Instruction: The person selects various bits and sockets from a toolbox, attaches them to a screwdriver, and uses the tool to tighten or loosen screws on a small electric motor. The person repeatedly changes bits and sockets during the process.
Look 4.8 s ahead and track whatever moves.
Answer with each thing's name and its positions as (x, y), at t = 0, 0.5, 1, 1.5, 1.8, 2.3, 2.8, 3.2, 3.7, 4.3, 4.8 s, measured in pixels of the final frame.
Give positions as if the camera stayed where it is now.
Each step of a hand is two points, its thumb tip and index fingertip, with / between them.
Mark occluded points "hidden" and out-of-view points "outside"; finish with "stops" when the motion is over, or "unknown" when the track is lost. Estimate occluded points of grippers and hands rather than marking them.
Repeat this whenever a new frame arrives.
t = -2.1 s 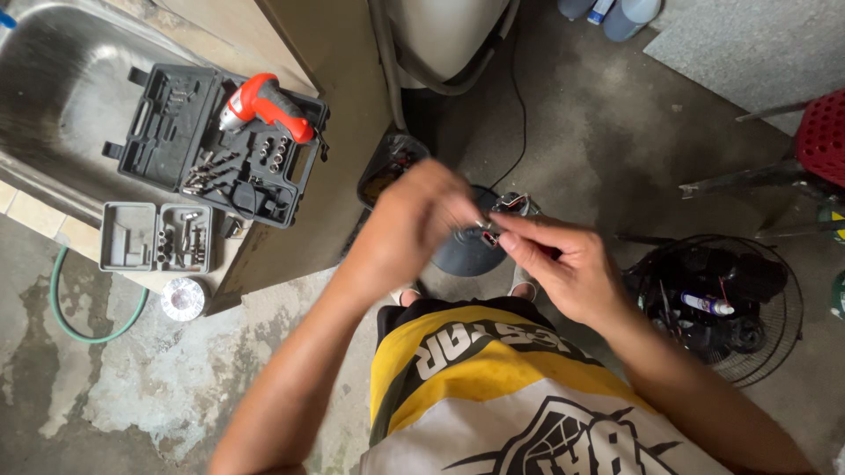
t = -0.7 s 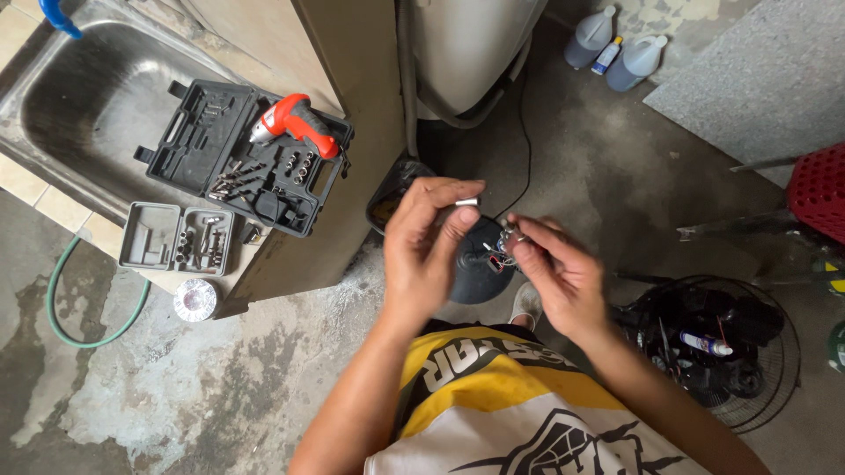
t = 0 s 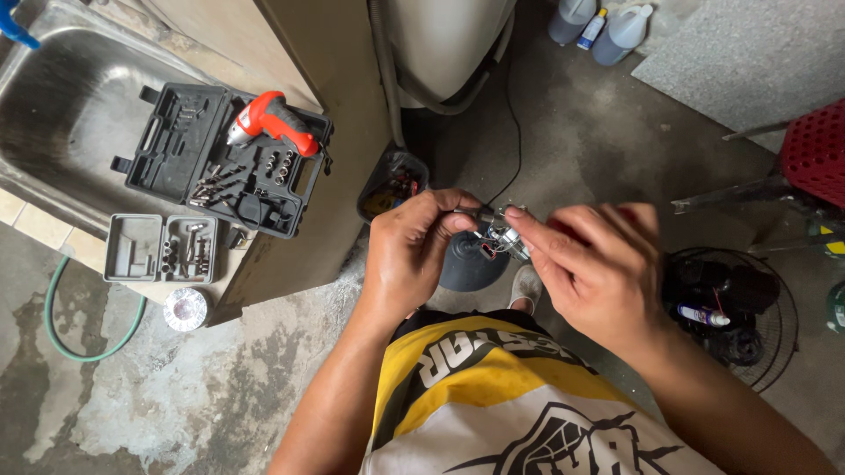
red and black screwdriver: (496, 219) (508, 241) (516, 260) (508, 257) (503, 266) (464, 261) (376, 285) (339, 296) (323, 283) (354, 259) (345, 255)
small silver socket: (465, 211) (459, 198) (453, 185) (446, 190) (454, 195) (415, 195) (326, 243) (316, 243) (305, 244) (292, 244) (295, 251)
left hand: (471, 218)/(470, 204) (478, 228)/(484, 216) (451, 194)/(450, 165) (442, 187)/(447, 171) (449, 191)/(450, 177) (407, 199)/(413, 181) (322, 253)/(326, 236) (276, 279)/(280, 266) (275, 259)/(282, 249) (295, 233)/(301, 222) (301, 233)/(308, 222)
right hand: (531, 241)/(513, 212) (531, 265)/(510, 234) (509, 291)/(498, 225) (503, 275)/(496, 226) (497, 284)/(494, 234) (475, 290)/(448, 217) (380, 302)/(352, 258) (340, 305)/(320, 275) (324, 289)/(303, 262) (360, 267)/(345, 239) (348, 264)/(332, 235)

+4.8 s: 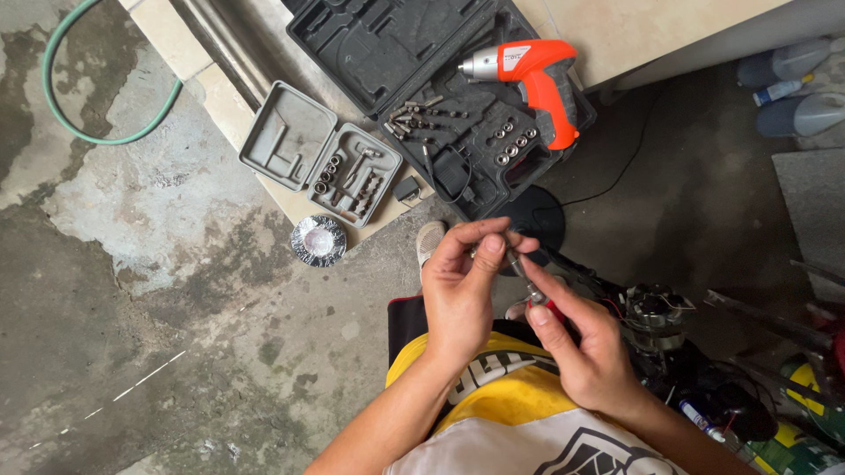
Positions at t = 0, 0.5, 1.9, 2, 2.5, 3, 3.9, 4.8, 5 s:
red and black screwdriver: (537, 298) (538, 304) (538, 302) (538, 303) (528, 299) (517, 298) (509, 306) stops
small silver socket: (473, 253) hidden (485, 237) hidden hidden hidden (461, 242) hidden hidden
left hand: (497, 242)/(504, 226) (501, 246)/(507, 231) (473, 238)/(477, 230) (494, 253)/(495, 239) (487, 262)/(487, 249) (472, 262)/(466, 252) (453, 251)/(456, 234) (453, 250)/(442, 248) (462, 256)/(448, 255)
right hand: (537, 313)/(527, 261) (539, 318)/(526, 266) (533, 317)/(520, 266) (533, 315)/(520, 265) (528, 318)/(509, 275) (517, 319)/(502, 275) (497, 313)/(485, 263) (504, 311)/(494, 256) (508, 315)/(496, 260)

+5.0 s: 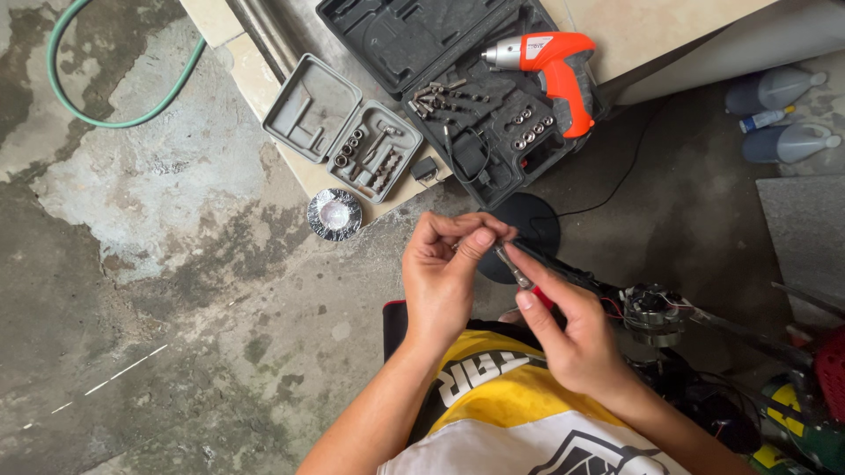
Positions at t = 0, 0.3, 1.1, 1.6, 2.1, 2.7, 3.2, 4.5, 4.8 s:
red and black screwdriver: (529, 286) (524, 291) (531, 288) (521, 292) (522, 293) (618, 328) (798, 411) (617, 295) (612, 298)
small silver socket: hidden hidden (457, 244) (478, 235) (503, 260) (558, 239) (786, 349) hidden hidden
small gray socket case: (343, 128) (343, 128) (343, 128) (343, 128) (343, 128) (343, 128) (343, 128) (343, 128) (340, 91)
left hand: (486, 233)/(472, 233) (482, 229)/(475, 228) (486, 235)/(479, 231) (476, 245)/(464, 215) (499, 268)/(472, 218) (541, 240)/(555, 227) (767, 353)/(792, 331) (376, 121)/(366, 115) (390, 117)/(365, 67)
right hand: (526, 295)/(515, 243) (535, 299)/(507, 252) (532, 297)/(519, 249) (527, 303)/(505, 254) (523, 310)/(510, 262) (605, 349)/(624, 296) (767, 417)/(780, 386) (594, 309)/(594, 272) (590, 311)/(592, 273)

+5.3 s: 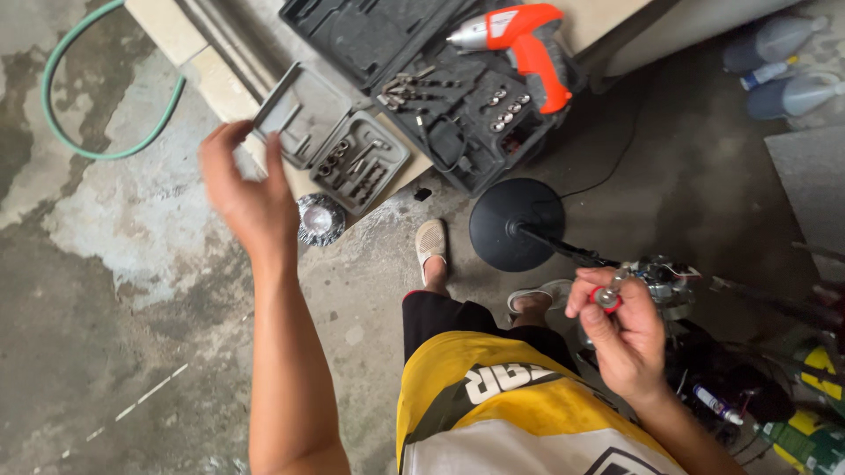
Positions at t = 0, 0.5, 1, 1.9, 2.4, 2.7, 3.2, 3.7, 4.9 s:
red and black screwdriver: (607, 298) (591, 290) (611, 303) (581, 257) (583, 257) (581, 257) (609, 275) (600, 263) (558, 268)
short chrome socket: hidden hidden hidden (504, 172) (493, 179) (496, 171) (488, 89) hidden (483, 102)
left hand: (279, 137)/(253, 123) (357, 242)/(347, 236) (483, 119)/(480, 95) (491, 179)/(515, 151) (488, 183)/(508, 151) (495, 178)/(504, 150) (472, 106)/(471, 92) (467, 94)/(470, 90) (359, 190)/(355, 160)
right hand: (587, 310)/(585, 274) (572, 304)/(571, 272) (590, 312)/(593, 280) (559, 271)/(560, 233) (560, 269)/(561, 232) (559, 271)/(558, 234) (587, 285)/(588, 251) (578, 275)/(578, 243) (538, 280)/(534, 247)

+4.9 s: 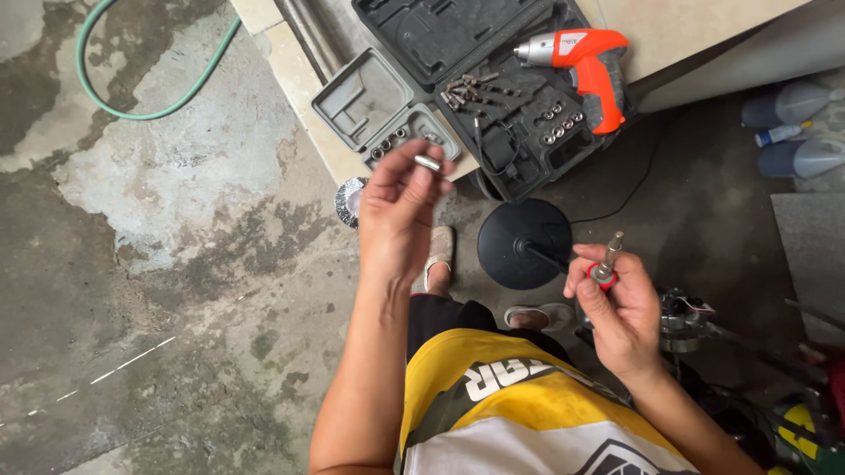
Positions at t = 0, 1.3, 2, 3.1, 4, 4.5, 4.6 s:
red and black screwdriver: (603, 273) (604, 278) (614, 274) (599, 276) (596, 243) (572, 220) (571, 222)
small silver socket: (428, 162) (354, 137) (373, 156) hidden (368, 151) stops
metal socket adapter bit: hidden hidden hidden (403, 153) (504, 181) (524, 216) (524, 211)
left hand: (423, 173)/(423, 144) (363, 134)/(352, 113) (379, 157)/(375, 144) (413, 154)/(408, 140) (499, 198)/(492, 180) (516, 235)/(506, 212) (518, 221)/(513, 196)
right hand: (582, 283)/(581, 251) (584, 289)/(583, 255) (594, 283)/(593, 250) (577, 287)/(576, 256) (568, 252)/(571, 220) (538, 226)/(544, 213) (536, 228)/(542, 212)

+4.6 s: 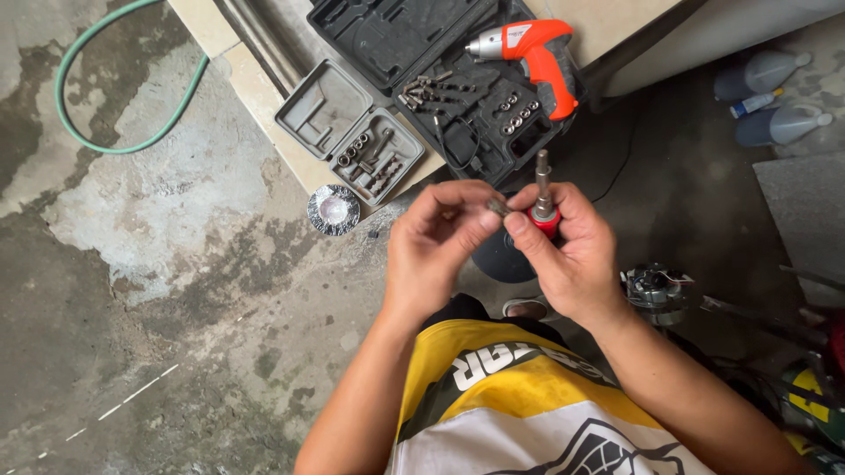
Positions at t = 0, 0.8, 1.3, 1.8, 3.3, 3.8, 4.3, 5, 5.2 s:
red and black screwdriver: (544, 214) (552, 264) (578, 267) (568, 276) (550, 259) (544, 257) (534, 259) (526, 259) (526, 260)
small silver socket: (343, 160) (343, 160) (343, 160) (343, 160) (349, 142) (400, 173) (467, 212) (485, 232) (517, 249)
metal socket adapter bit: (498, 207) (496, 194) (502, 207) (511, 228) (515, 223) (509, 223) (488, 221) hidden hidden
left hand: (492, 218)/(485, 195) (486, 199)/(482, 190) (497, 219)/(491, 175) (512, 233)/(512, 211) (347, 154)/(372, 150) (385, 164)/(383, 151) (452, 212)/(457, 201) (505, 244)/(468, 169) (523, 254)/(499, 201)
right hand: (511, 222)/(516, 207) (539, 273)/(533, 218) (562, 274)/(555, 222) (556, 283)/(543, 240) (544, 268)/(533, 227) (537, 267)/(526, 228) (520, 263)/(509, 222) (518, 274)/(504, 237) (523, 279)/(517, 238)

